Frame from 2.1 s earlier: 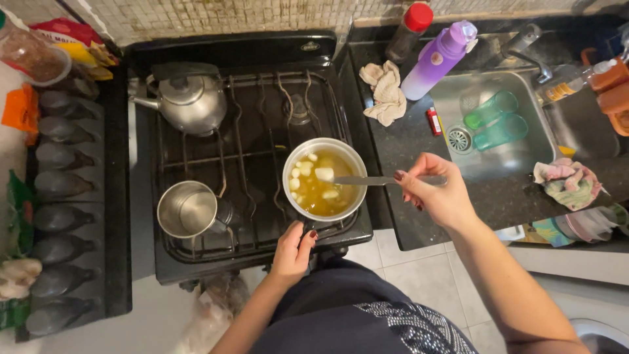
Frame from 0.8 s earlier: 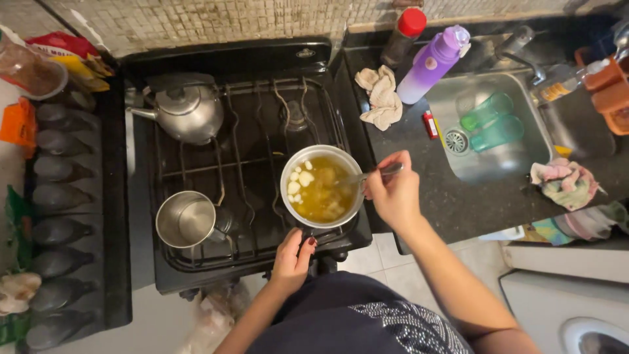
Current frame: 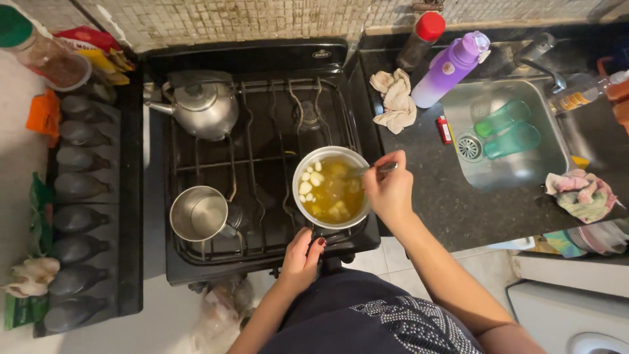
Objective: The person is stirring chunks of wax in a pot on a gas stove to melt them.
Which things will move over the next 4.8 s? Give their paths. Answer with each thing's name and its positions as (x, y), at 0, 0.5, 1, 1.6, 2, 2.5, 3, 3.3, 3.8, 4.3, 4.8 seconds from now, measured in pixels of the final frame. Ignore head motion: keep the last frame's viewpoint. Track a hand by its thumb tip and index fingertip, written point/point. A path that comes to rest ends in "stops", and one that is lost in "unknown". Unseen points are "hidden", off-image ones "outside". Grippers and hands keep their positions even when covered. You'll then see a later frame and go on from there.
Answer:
metal table knife: (366, 172) (358, 164) (363, 169) (363, 178) (359, 194) (345, 194) (343, 180) (354, 195) (354, 196) (358, 197) (374, 189)
right hand: (370, 167)/(381, 165) (355, 157)/(367, 152) (360, 165)/(372, 160) (367, 165)/(376, 165) (386, 184)/(372, 179) (362, 190)/(352, 189) (365, 177)/(354, 173) (374, 189)/(364, 188) (374, 190)/(369, 190) (375, 191)/(369, 190) (393, 174)/(392, 180)

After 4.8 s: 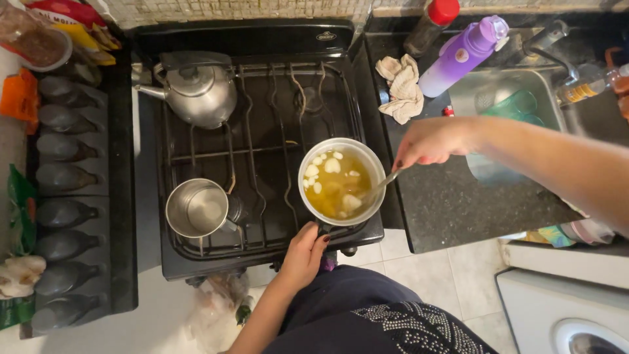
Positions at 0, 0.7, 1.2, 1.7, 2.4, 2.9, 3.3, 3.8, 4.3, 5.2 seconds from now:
metal table knife: (383, 183) (370, 189) (373, 194) (376, 187) (373, 192) (354, 189) (371, 191) (363, 185) (352, 191) (362, 207)
right hand: (405, 168)/(403, 174) (389, 188)/(382, 183) (390, 188)/(389, 189) (399, 177)/(394, 180) (390, 186)/(393, 186) (376, 185)/(369, 184) (387, 184)/(380, 185) (384, 180)/(378, 179) (371, 192)/(363, 190) (379, 206)/(373, 207)

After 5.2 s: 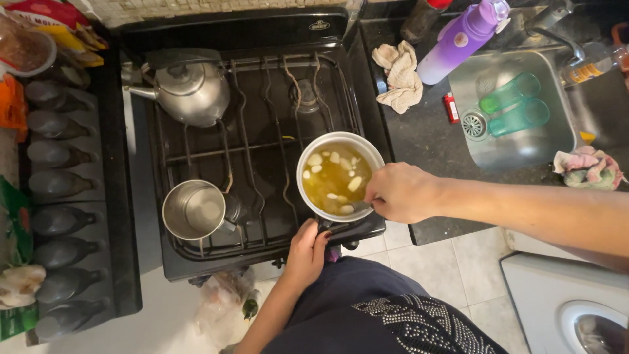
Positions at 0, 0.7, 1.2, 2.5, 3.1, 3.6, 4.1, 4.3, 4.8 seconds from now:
metal table knife: (362, 204) (360, 167) (356, 201) (348, 172) (371, 209) (356, 162) (369, 203) (353, 175) (377, 198)
right hand: (379, 202)/(373, 203) (386, 174)/(371, 166) (376, 204)/(368, 199) (342, 181)/(338, 175) (361, 215)/(360, 209) (350, 163)/(348, 159) (366, 212)/(365, 205) (348, 184)/(345, 178) (374, 203)/(372, 198)

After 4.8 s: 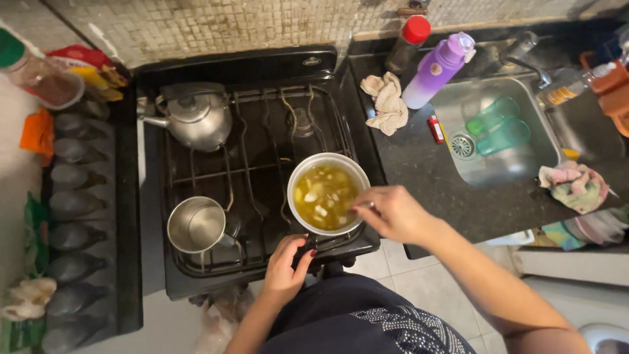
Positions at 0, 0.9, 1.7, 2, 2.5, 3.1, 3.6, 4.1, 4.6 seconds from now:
metal table knife: (362, 206) (344, 223) (346, 215) (350, 179) (343, 216) (344, 199) (361, 186) (348, 220) (354, 180)
right hand: (359, 211)/(357, 207) (343, 226)/(343, 220) (345, 218)/(344, 212) (347, 183)/(345, 178) (339, 221)/(338, 216) (337, 199)/(336, 193) (356, 189)/(353, 186) (346, 222)/(345, 218) (351, 181)/(349, 178)

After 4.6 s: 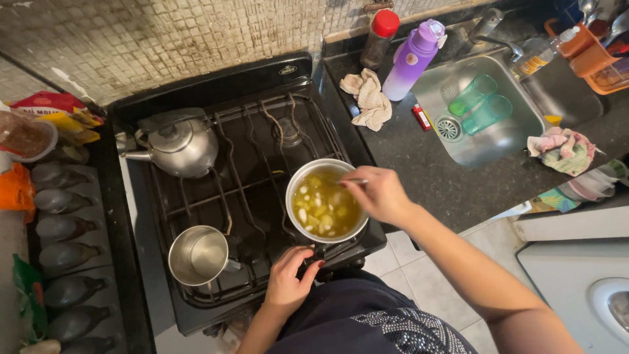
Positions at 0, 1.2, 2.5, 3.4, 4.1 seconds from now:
metal table knife: (351, 182) (348, 219) (323, 207) (347, 162) (358, 179)
right hand: (348, 184)/(346, 181) (347, 223)/(344, 213) (319, 219)/(318, 212) (341, 168)/(345, 165) (355, 183)/(353, 178)

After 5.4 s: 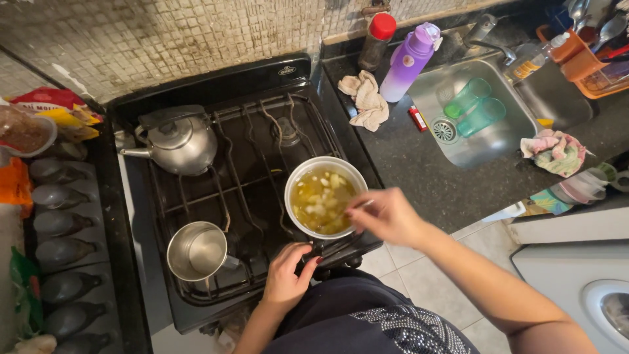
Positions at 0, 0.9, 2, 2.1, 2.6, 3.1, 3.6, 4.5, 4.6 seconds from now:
metal table knife: (359, 206) (348, 193) (346, 180) (338, 190) (354, 178) (361, 198) (359, 174) (321, 201) (320, 186)
left hand: (318, 259)/(309, 248) (318, 260)/(308, 249) (321, 259)/(309, 247) (321, 259)/(309, 248) (326, 257)/(311, 248) (327, 252)/(309, 247) (330, 256)/(314, 249) (314, 264)/(306, 251) (314, 265)/(305, 252)
right hand: (351, 216)/(349, 214) (347, 196)/(346, 194) (344, 182)/(343, 179) (335, 191)/(333, 188) (349, 185)/(344, 182) (361, 204)/(360, 199) (358, 178)/(355, 175) (318, 214)/(315, 210) (317, 197)/(315, 193)

